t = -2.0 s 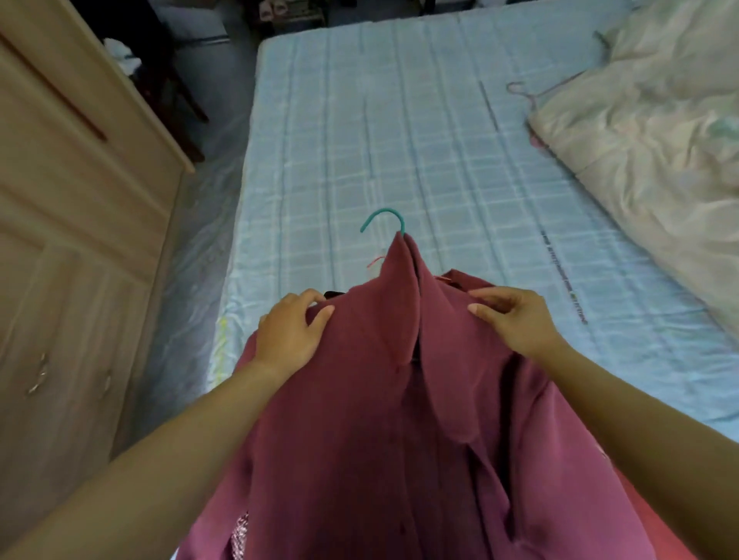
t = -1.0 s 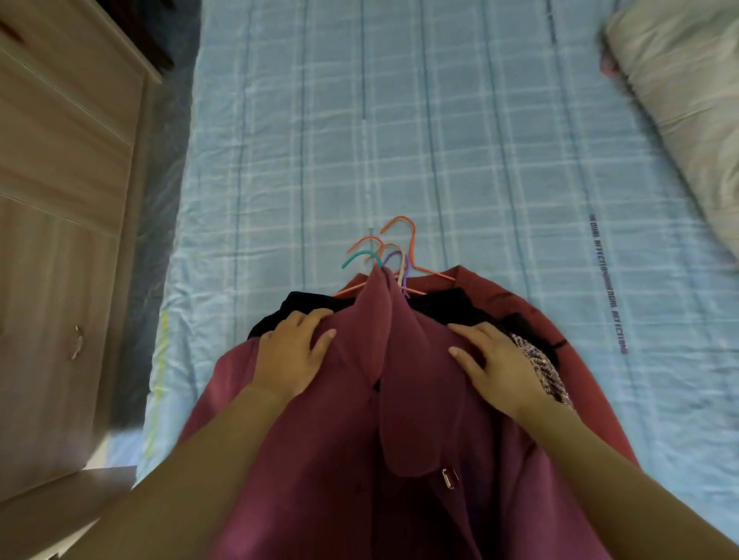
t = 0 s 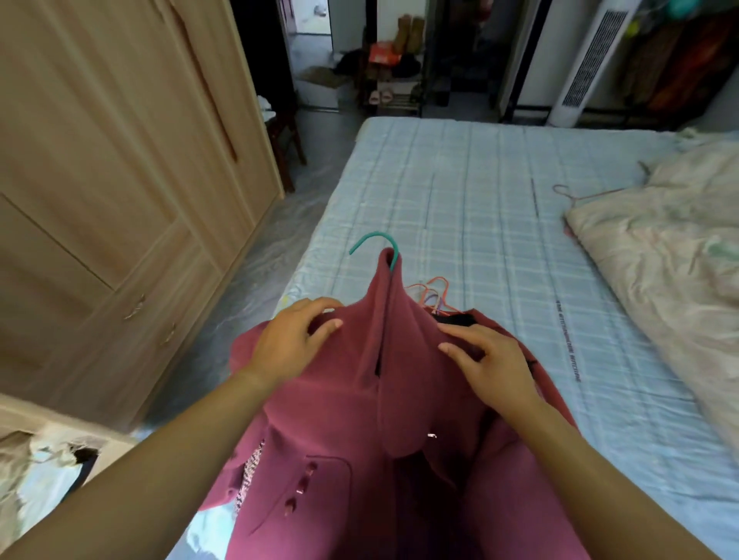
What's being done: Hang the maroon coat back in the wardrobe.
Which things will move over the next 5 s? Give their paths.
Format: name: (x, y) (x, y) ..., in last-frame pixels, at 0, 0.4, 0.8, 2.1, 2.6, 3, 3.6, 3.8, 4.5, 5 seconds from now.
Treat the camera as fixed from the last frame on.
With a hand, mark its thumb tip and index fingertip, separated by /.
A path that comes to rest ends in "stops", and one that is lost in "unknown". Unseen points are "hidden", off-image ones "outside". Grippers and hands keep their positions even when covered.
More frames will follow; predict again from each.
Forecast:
maroon coat on teal hanger: (381, 433) outside hidden hidden hidden hidden hidden hidden hidden hidden
left hand: (341, 321)/(342, 311) (15, 506)/(55, 461) outside unknown
right hand: (439, 345)/(437, 324) (197, 505)/(196, 470) outside unknown

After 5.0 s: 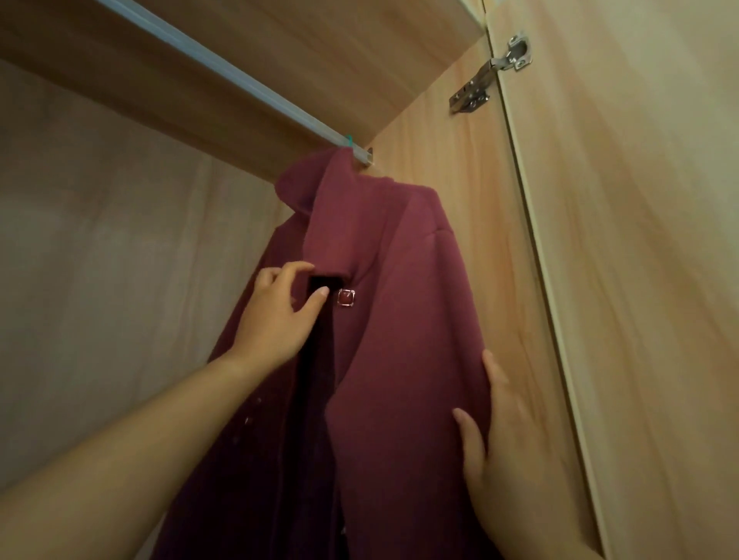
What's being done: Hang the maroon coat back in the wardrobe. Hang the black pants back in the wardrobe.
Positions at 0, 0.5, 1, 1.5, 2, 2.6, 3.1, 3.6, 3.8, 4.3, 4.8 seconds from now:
maroon coat on teal hanger: (352, 381) (350, 419) stops
left hand: (325, 290)/(315, 266) (355, 475)/(325, 396) unknown
right hand: (453, 412)/(482, 354) outside/(539, 546) unknown

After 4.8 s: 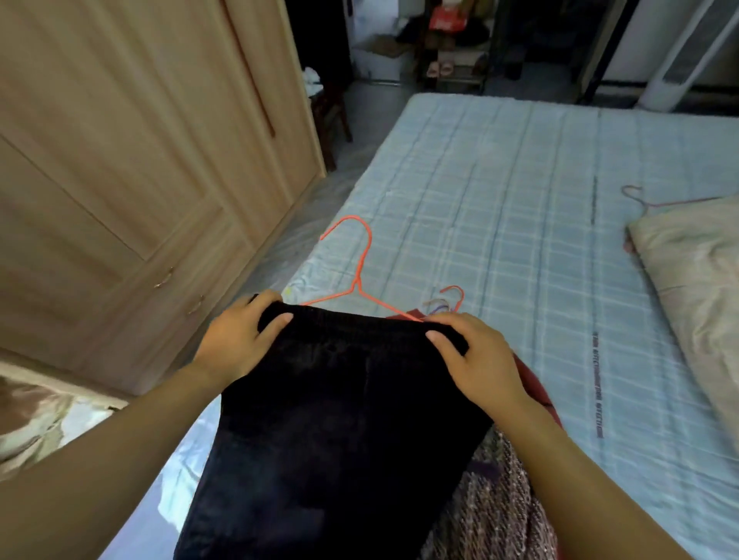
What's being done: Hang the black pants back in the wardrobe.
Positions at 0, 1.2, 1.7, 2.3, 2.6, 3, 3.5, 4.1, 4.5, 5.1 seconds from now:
black pants on orange hanger: (335, 433) outside hidden hidden hidden hidden hidden hidden hidden hidden

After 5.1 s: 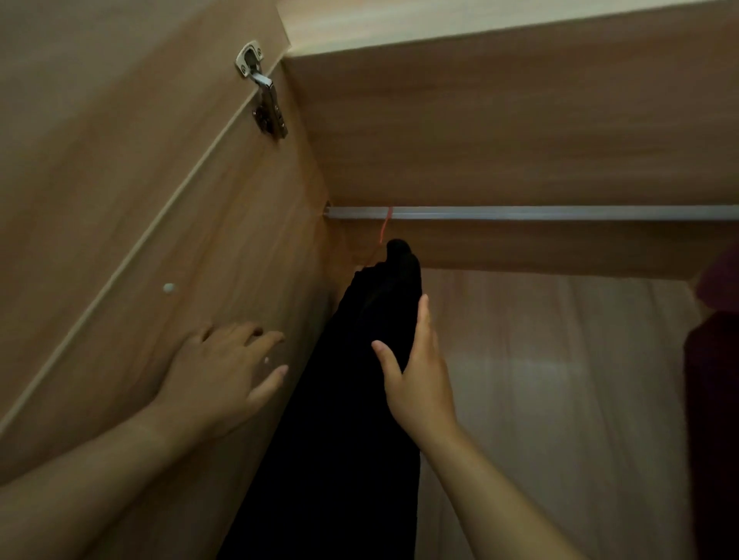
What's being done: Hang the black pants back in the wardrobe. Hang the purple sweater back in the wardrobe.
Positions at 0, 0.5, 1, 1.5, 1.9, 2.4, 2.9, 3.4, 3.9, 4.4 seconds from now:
black pants on orange hanger: (346, 427) (321, 553) outside (326, 472) stops
left hand: (282, 369)/(271, 355) (238, 555)/(243, 495) unknown
right hand: (375, 338)/(424, 289) outside unknown

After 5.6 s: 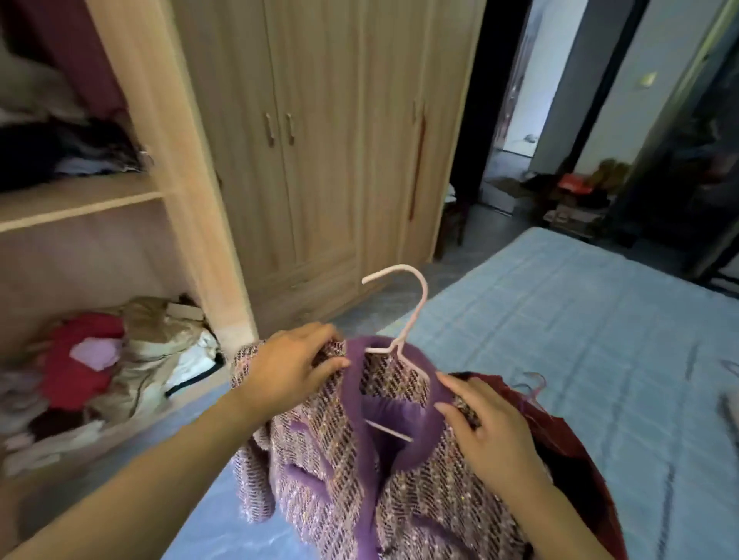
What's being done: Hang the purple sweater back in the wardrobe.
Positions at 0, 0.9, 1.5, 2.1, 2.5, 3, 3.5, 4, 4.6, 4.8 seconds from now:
purple tweed sweater on pale hanger: (381, 462) (14, 313) outside outside outside outside outside outside outside outside
left hand: (352, 360)/(340, 345) outside outside outside outside outside outside outside outside outside
right hand: (440, 404)/(438, 371) (37, 201)/(24, 173) outside outside outside outside outside outside outside outside

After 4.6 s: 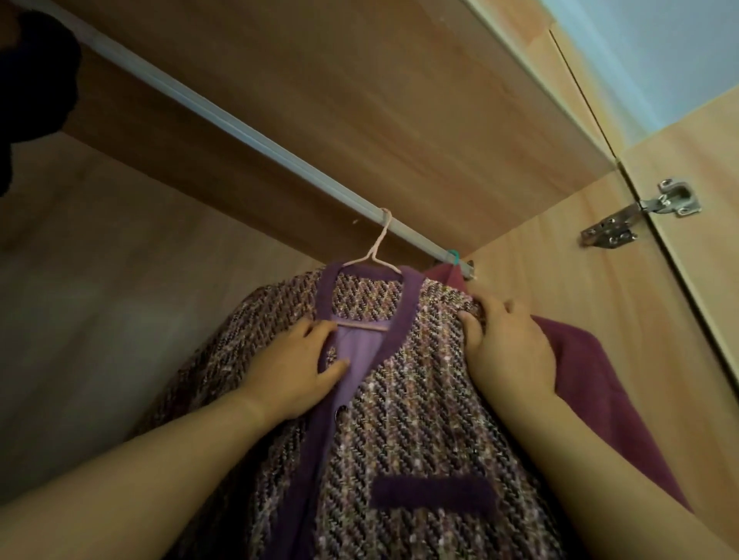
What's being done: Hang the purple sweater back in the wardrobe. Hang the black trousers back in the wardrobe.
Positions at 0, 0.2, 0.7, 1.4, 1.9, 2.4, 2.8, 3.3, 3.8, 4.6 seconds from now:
purple tweed sweater on pale hanger: (364, 433) (355, 482) outside outside hidden hidden hidden hidden hidden hidden
left hand: (349, 354)/(337, 322) (334, 383)/(326, 340) (330, 490)/(313, 432) unknown
right hand: (463, 305)/(473, 288) (464, 370)/(496, 320) outside/(505, 520) unknown

